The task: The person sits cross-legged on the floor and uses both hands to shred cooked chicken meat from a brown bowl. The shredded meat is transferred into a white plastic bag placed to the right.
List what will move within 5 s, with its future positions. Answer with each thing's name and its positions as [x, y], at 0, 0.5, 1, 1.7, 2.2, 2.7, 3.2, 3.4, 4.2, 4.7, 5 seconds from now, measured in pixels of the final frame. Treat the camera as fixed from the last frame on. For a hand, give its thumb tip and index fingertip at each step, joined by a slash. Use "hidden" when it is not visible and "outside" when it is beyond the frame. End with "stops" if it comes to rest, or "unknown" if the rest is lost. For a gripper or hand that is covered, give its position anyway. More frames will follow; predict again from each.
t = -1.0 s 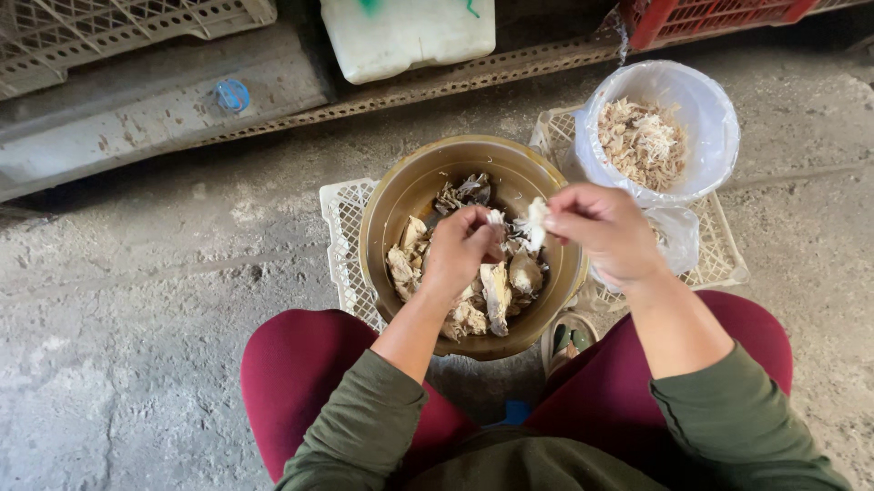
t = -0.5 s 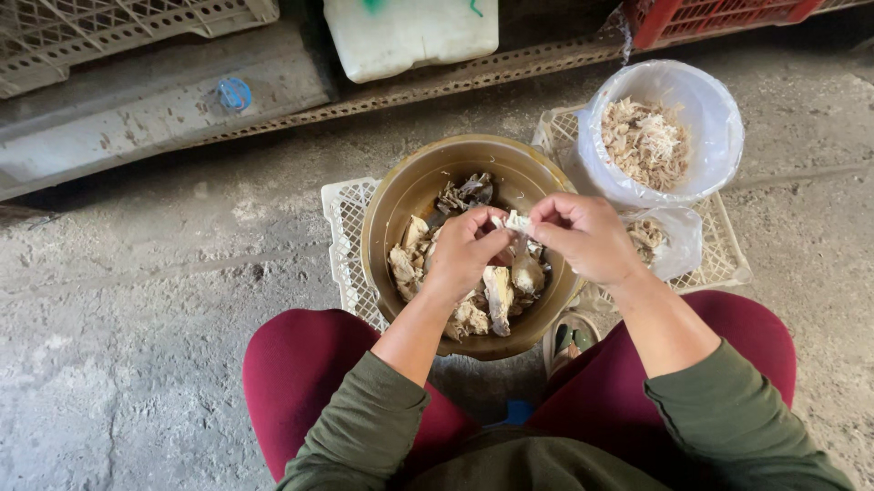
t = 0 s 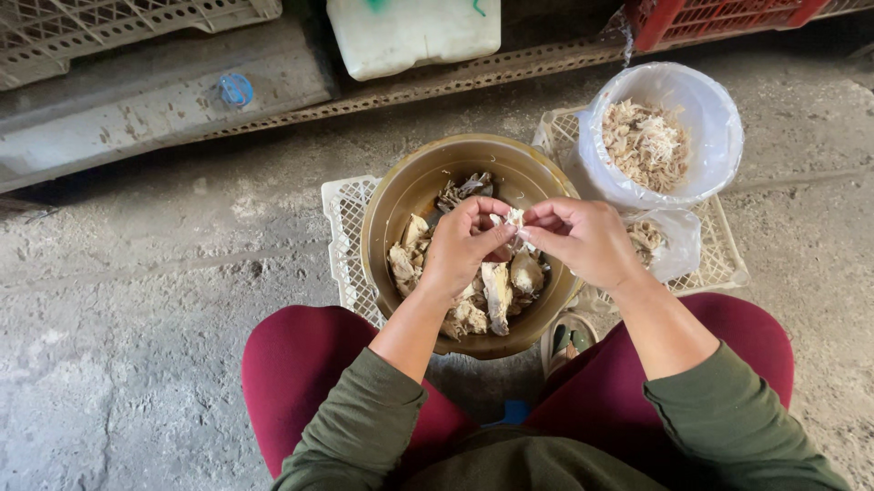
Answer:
small piece of white chicken meat: [512, 221] [536, 218] [518, 228] [525, 218] [511, 219] [527, 207] [513, 220] [523, 206] [510, 214] stops
right hand: [524, 233]/[522, 220] [550, 214]/[547, 211] [524, 237]/[523, 226] [517, 231]/[517, 206] [524, 236]/[519, 217] [533, 208]/[535, 213] [526, 222]/[523, 224] [541, 201]/[540, 199] [523, 230]/[521, 225] [522, 227]/[523, 222] [519, 236]/[523, 221]

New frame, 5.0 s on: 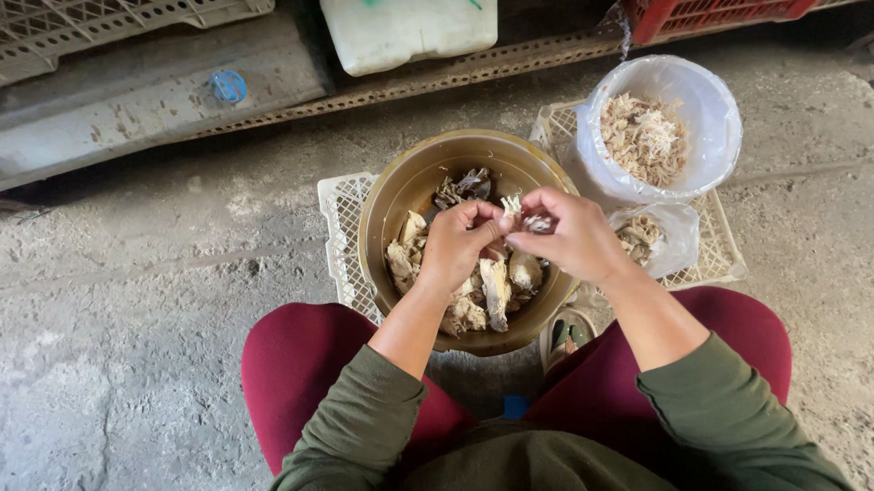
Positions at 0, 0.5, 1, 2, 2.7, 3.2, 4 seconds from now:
left hand: [507, 220]/[507, 221] [506, 224]/[507, 223] [504, 237]/[511, 206] [507, 223]/[500, 198] [514, 225]/[511, 223] stops
right hand: [519, 235]/[523, 220] [525, 224]/[528, 217] [519, 231]/[525, 217] [519, 216]/[520, 212] [520, 228]/[519, 211] stops

